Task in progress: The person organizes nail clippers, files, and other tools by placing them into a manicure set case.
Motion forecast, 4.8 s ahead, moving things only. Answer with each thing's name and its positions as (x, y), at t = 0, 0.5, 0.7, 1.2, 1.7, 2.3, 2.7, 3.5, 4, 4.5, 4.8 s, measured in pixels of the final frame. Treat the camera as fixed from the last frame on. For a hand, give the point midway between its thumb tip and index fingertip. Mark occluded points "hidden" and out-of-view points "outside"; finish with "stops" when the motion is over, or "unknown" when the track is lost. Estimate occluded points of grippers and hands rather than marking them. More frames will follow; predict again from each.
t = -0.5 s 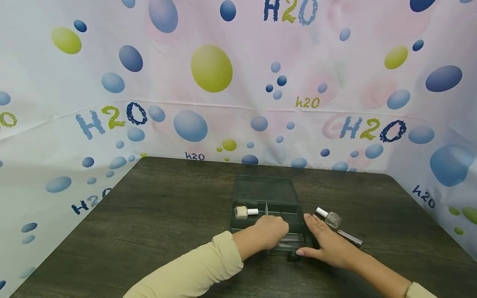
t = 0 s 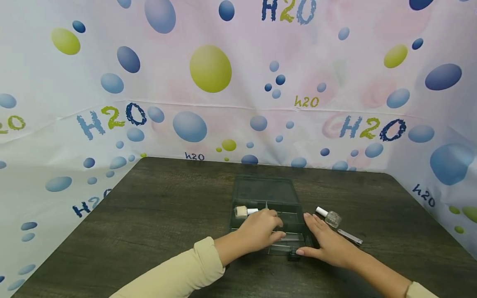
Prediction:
clear nail polish bottle with white cap: (330, 217) (330, 217) (330, 217) (330, 217) (330, 217) (330, 217) (330, 217) (333, 212) (326, 204) (310, 204) (299, 208)
left hand: (283, 234) (254, 222) (246, 225) (240, 229) stops

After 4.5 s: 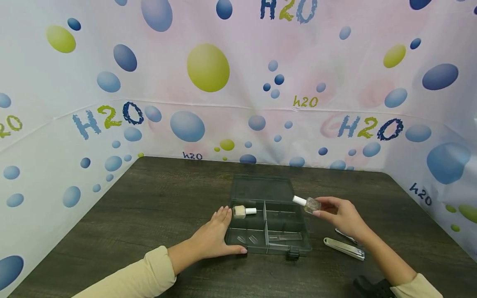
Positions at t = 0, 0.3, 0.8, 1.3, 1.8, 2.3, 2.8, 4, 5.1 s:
clear nail polish bottle with white cap: (309, 204) (298, 207) (276, 210) (259, 210) (253, 213) (252, 215) stops
right hand: (315, 208) (303, 210) (282, 211) (265, 209) (257, 213) (258, 216) (261, 215) (292, 219) (348, 248)

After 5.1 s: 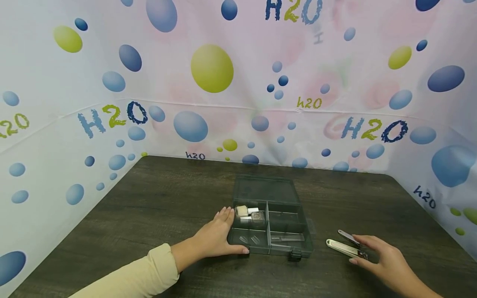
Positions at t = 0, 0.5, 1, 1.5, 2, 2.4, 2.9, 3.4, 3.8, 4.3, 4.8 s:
large silver nail clipper: (347, 249) (347, 249) (347, 249) (347, 250) (344, 247) (341, 235) (320, 217) (300, 209) (289, 212) (284, 213) (284, 214)
right hand: (351, 250) (357, 255) (359, 259) (359, 258) (357, 255) (352, 243) (332, 224) (310, 215) (299, 214) (293, 215) (293, 218)

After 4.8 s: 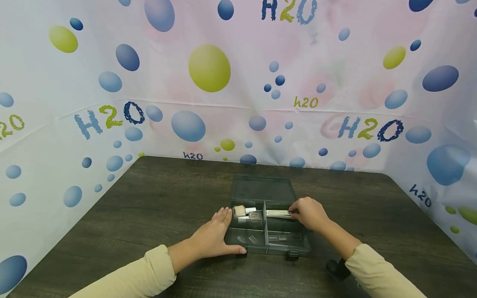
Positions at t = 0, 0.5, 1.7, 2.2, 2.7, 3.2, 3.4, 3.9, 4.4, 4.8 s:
small silver nail clipper: (346, 236) (346, 236) (346, 236) (346, 236) (347, 237) (347, 238) (345, 237) (336, 234) (325, 222) (308, 213)
right hand: (290, 217) (295, 206) (342, 226) (352, 238) (354, 242) (354, 243) (352, 243) (344, 238) (333, 227) (314, 217)

